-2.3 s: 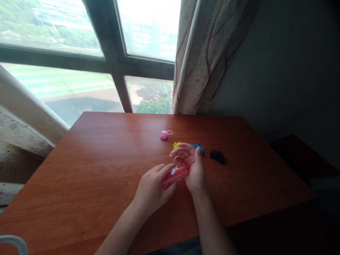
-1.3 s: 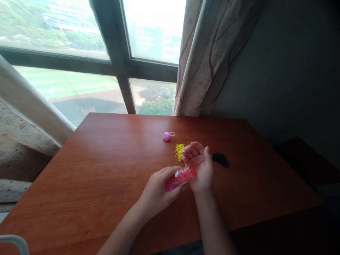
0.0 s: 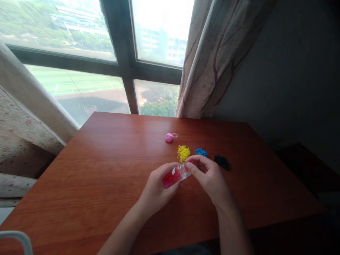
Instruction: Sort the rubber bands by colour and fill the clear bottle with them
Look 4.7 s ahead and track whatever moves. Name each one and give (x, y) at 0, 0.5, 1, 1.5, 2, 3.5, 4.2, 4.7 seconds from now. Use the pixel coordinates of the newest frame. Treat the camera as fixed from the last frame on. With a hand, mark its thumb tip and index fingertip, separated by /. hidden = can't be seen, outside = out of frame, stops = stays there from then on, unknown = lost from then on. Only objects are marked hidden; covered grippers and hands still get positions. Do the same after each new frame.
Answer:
clear plastic bottle: (176, 175) (175, 174) (164, 167) (166, 165) (166, 165) (171, 170) (167, 168) (166, 168)
bunch of red rubber bands: (171, 178) (170, 178) (164, 166) (165, 168) (166, 168) (169, 173) (164, 173) (163, 172)
left hand: (181, 182)/(183, 168) (182, 183)/(183, 167) (175, 172)/(171, 161) (176, 171)/(171, 161) (177, 172)/(175, 160) (178, 174)/(177, 166) (175, 173)/(174, 161) (175, 174)/(172, 158)
right hand: (187, 163)/(186, 163) (189, 162)/(186, 164) (191, 161)/(186, 163) (195, 163)/(191, 165) (183, 170)/(180, 179) (184, 171)/(183, 179) (187, 159)/(186, 152) (175, 150)/(178, 148)

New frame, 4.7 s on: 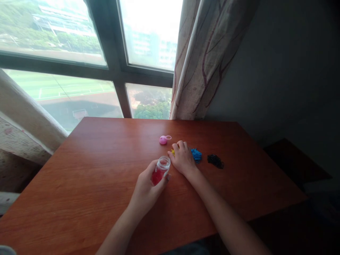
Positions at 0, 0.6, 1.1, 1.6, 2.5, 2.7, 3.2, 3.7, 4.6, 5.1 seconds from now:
clear plastic bottle: (160, 171) (161, 171) (165, 173) (175, 180) (173, 179) (173, 179) (176, 181) (176, 180) stops
bunch of red rubber bands: (158, 176) (159, 175) (162, 178) (169, 185) (167, 185) (167, 185) (170, 186) (170, 185) stops
bunch of yellow rubber bands: (173, 152) (181, 153) (190, 156) (189, 160) (187, 163) (188, 163) (193, 161) stops
single yellow rubber band: hidden hidden hidden (193, 138) (204, 152) stops
left hand: (170, 176)/(167, 160) (169, 176)/(168, 165) (171, 178)/(172, 167) (172, 187)/(178, 175) (172, 185)/(177, 173) (172, 185)/(177, 174) (173, 188)/(179, 178) (173, 187)/(180, 178) (172, 185)/(177, 181) (172, 185)/(175, 183)
right hand: (169, 153)/(173, 150) (169, 150)/(172, 154) (189, 143)/(190, 150) (188, 146)/(189, 153) (185, 148)/(182, 149) (187, 147)/(184, 152) (195, 144)/(194, 152) stops

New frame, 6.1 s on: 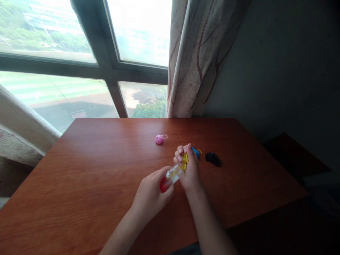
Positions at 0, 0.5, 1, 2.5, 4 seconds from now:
bunch of yellow rubber bands: (184, 161) (184, 162) (181, 165) (183, 163) (178, 169)
right hand: (188, 144)/(185, 154) (186, 145)/(183, 151) (184, 148)/(182, 153) (187, 148)/(182, 150) (179, 149)/(175, 156)

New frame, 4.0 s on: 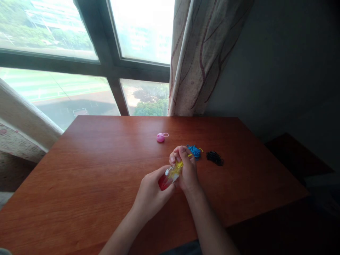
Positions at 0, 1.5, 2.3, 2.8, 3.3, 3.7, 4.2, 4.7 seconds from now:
bunch of yellow rubber bands: (179, 166) (179, 165) (179, 162) (175, 165) (178, 163) (179, 164) (183, 161) (180, 165)
right hand: (180, 147)/(176, 154) (180, 157)/(180, 151) (176, 156)/(176, 156) (173, 155)/(173, 153) (181, 150)/(181, 148) (181, 156)/(182, 152) (191, 145)/(186, 149) (182, 148)/(181, 144)

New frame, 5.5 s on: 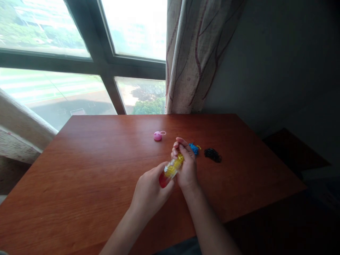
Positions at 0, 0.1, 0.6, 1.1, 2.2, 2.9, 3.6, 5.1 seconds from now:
right hand: (180, 146)/(178, 141) (179, 148)/(178, 142) (177, 157)/(177, 146) (184, 149)/(180, 143) (180, 148)/(178, 146) (181, 148)/(182, 145) (177, 158)/(177, 150) (176, 158)/(173, 149)

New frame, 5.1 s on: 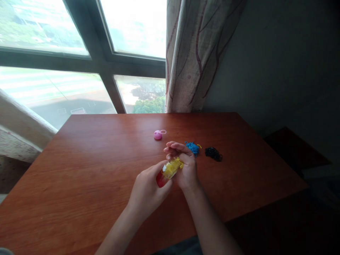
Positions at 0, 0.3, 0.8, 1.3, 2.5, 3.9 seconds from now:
bunch of red rubber bands: (160, 180) (161, 182) (161, 181) (162, 181) (160, 185) (153, 181)
left hand: (167, 179)/(173, 170) (165, 180)/(169, 171) (167, 179)/(172, 168) (167, 179)/(171, 163) (165, 184)/(172, 168) (164, 179)/(165, 164)
right hand: (176, 157)/(173, 148) (177, 155)/(168, 151) (178, 150)/(176, 149) (176, 157)/(180, 147) (173, 140)/(161, 147) (199, 139)/(195, 139)

